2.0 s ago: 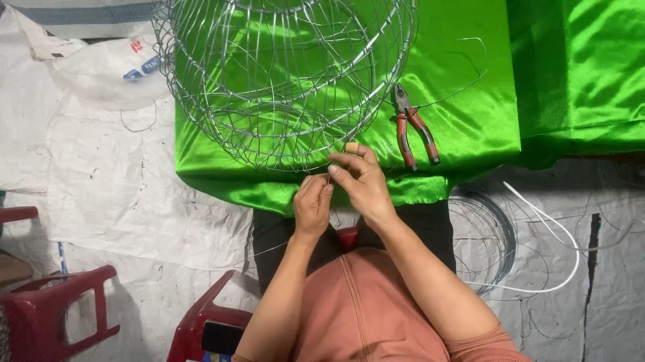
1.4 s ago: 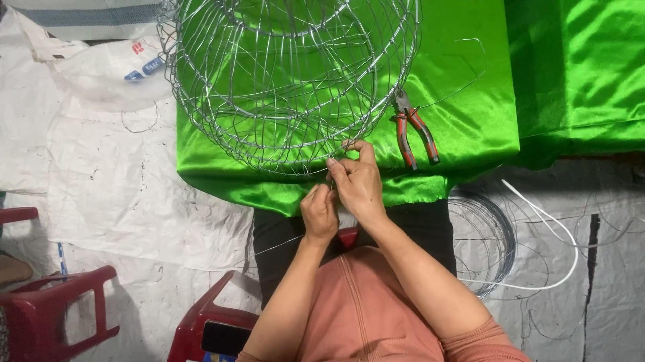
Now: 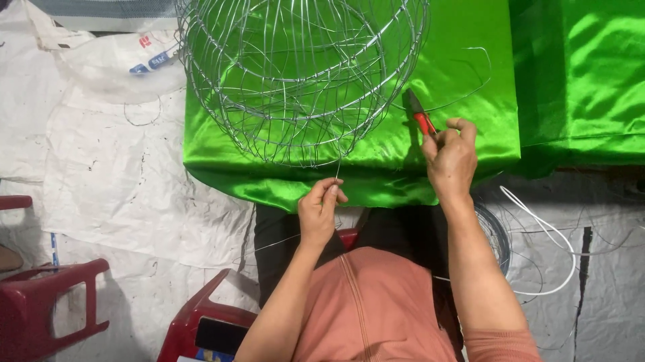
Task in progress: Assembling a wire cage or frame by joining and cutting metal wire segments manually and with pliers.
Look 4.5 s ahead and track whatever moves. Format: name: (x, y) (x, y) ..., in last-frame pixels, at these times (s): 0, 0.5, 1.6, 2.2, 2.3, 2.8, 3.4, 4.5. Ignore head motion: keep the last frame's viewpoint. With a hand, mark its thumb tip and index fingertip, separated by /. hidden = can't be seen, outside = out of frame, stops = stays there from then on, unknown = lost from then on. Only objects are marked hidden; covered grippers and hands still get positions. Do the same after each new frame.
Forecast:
round silver wire cage: (300, 68) (306, 71) (312, 76) (310, 76) (312, 77) (311, 76) (311, 76) (301, 67)
red-handled pliers: (423, 121) (388, 198) (380, 200) (378, 177) (377, 178) (377, 183) (375, 175) (424, 124)
left hand: (334, 186)/(343, 183) (336, 185)/(345, 184) (347, 190)/(356, 197) (347, 176)/(356, 174) (349, 177)/(355, 174) (351, 175)/(356, 173) (347, 180)/(358, 183) (339, 160)/(328, 138)
right hand: (427, 140)/(438, 143) (398, 232)/(385, 218) (395, 221)/(389, 208) (396, 212)/(386, 189) (394, 211)/(385, 189) (391, 214)/(384, 194) (396, 199)/(388, 184) (396, 149)/(403, 136)

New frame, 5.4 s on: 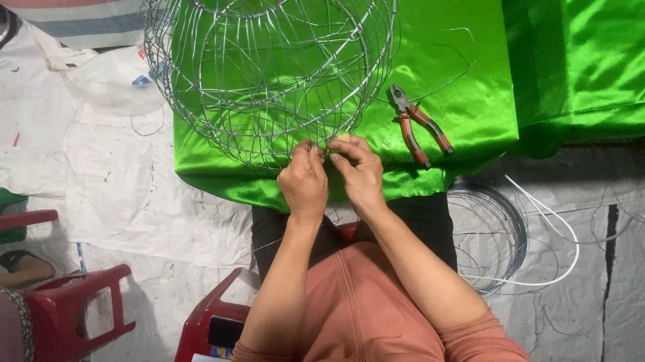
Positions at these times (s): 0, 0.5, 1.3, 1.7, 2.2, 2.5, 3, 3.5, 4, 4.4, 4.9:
red-handled pliers: (415, 123) (415, 123) (415, 123) (409, 114) (417, 135) (341, 193) (339, 187) (337, 185) (337, 189) (332, 190) (328, 191)
left hand: (311, 148)/(313, 143) (322, 148)/(314, 138) (320, 152)/(314, 141) (304, 152)/(297, 139) (294, 164)/(293, 136) (308, 153)/(300, 135) (304, 145)/(302, 142) (304, 146)/(303, 145) stops
right hand: (331, 155)/(328, 145) (332, 142)/(331, 127) (338, 133)/(333, 123) (409, 143)/(421, 137) (423, 150)/(424, 157) (352, 223)/(338, 206) (360, 218)/(341, 198) (349, 229)/(344, 208) (347, 233)/(343, 219) (330, 233)/(328, 221) (330, 239)/(331, 225)

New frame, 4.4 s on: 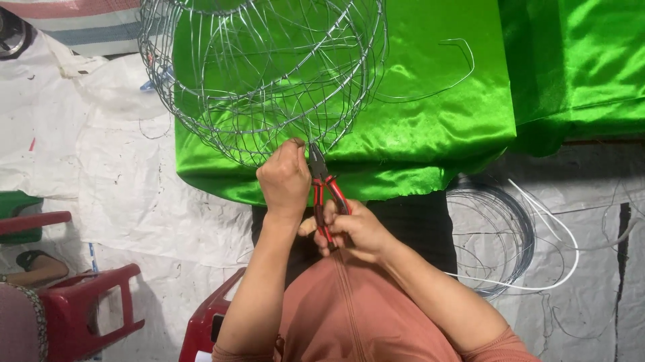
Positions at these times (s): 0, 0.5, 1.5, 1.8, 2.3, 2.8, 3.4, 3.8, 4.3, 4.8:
round silver wire cage: (262, 70) (262, 68) (260, 62) (263, 65) (258, 60) (261, 65) (276, 72) (286, 76) (296, 75) (290, 74)
red-handled pliers: (324, 188) (322, 189) (330, 191) (410, 136) (411, 130) stops
left hand: (299, 146)/(299, 147) (296, 143)/(299, 147) (289, 146)/(292, 135) (308, 145)/(296, 140) (300, 137)/(290, 125) (291, 149)/(293, 127) (307, 181)/(293, 171) (315, 176)/(282, 157) (308, 164)/(284, 158) (307, 163)/(284, 158)
right hand: (324, 230)/(322, 219) (325, 236)/(325, 223) (342, 237)/(320, 207) (410, 177)/(414, 155) (321, 154)/(339, 128) (325, 151)/(339, 135) (291, 164)/(299, 143) (320, 166)/(325, 159) (314, 166)/(321, 158) (308, 169)/(310, 161)

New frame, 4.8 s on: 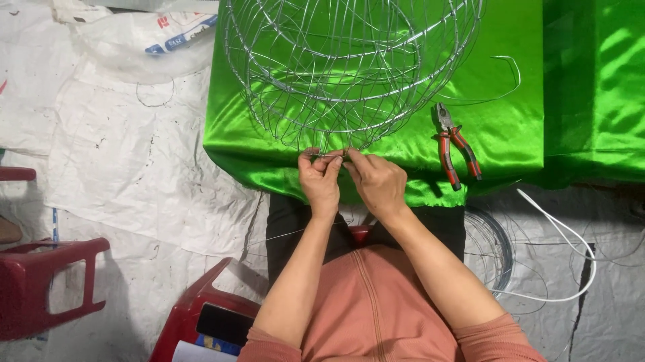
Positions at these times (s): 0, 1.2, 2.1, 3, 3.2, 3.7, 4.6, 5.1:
red-handled pliers: (453, 143) (448, 132) (376, 224) (355, 208) (355, 209) (368, 221) (359, 213) (361, 212)
left hand: (341, 157)/(319, 147) (346, 170)/(352, 162) (350, 170)/(356, 167) (337, 223)/(364, 170) (375, 197)/(359, 169) (353, 179)/(358, 161) (353, 165)/(357, 156) (361, 166)/(369, 161)
right hand: (347, 162)/(351, 154) (447, 144)/(453, 148) (377, 251)/(379, 237) (347, 231)/(354, 218) (344, 233)/(351, 218) (369, 254)/(360, 229) (360, 243)/(356, 222) (353, 239)/(357, 227)

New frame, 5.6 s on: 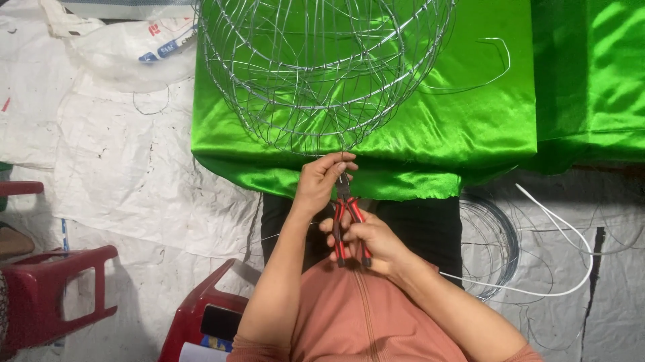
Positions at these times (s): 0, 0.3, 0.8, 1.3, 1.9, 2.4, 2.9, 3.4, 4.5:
round silver wire cage: (322, 63) (325, 65) (329, 68) (333, 71) (334, 71) (331, 65) (321, 59) stops
red-handled pliers: (348, 211) (351, 220) (368, 200) (376, 173) (375, 170) (381, 175) (448, 121) (437, 116) (444, 175)
left hand: (345, 164)/(355, 158) (337, 168)/(349, 153) (340, 174)/(345, 155) (338, 173)/(344, 166) (340, 174)/(347, 171) (341, 174)/(333, 160) (342, 172)/(320, 156) (345, 172)/(317, 153) (347, 147)/(333, 133)
right hand: (342, 239)/(342, 224) (359, 255)/(348, 232) (373, 239)/(359, 223) (403, 194)/(389, 183) (400, 180)/(392, 174) (404, 197)/(395, 184) (449, 148)/(455, 141) (423, 136)/(437, 131) (441, 199)/(435, 194)

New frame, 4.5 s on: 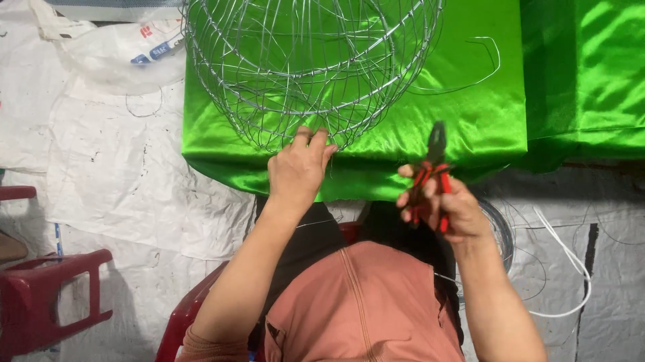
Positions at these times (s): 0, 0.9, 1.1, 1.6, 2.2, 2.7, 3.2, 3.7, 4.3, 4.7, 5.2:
round silver wire cage: (308, 64) (314, 63) (312, 66) (309, 65) (310, 59) (301, 58) (296, 57) (294, 56) (298, 56) stops
red-handled pliers: (433, 176) (365, 156) (364, 154) (378, 164) (362, 165) (349, 157) (347, 156) (346, 155) (415, 131) stops
left hand: (337, 149)/(323, 135) (333, 153)/(323, 135) (331, 150)/(320, 136) (335, 145)/(320, 136) (327, 148)/(319, 136) (318, 150)/(311, 136) (316, 149)/(309, 136) (311, 141)/(307, 135) (329, 143)/(312, 136) (333, 144)/(314, 140) (335, 142)/(314, 139)
right hand: (430, 200)/(425, 194) (376, 179)/(370, 170) (377, 175)/(374, 162) (389, 194)/(381, 177) (378, 199)/(355, 173) (365, 192)/(345, 166) (360, 193)/(343, 178) (356, 192)/(347, 185) (415, 165)/(419, 154) (359, 172)/(363, 160) (328, 157)/(343, 149)

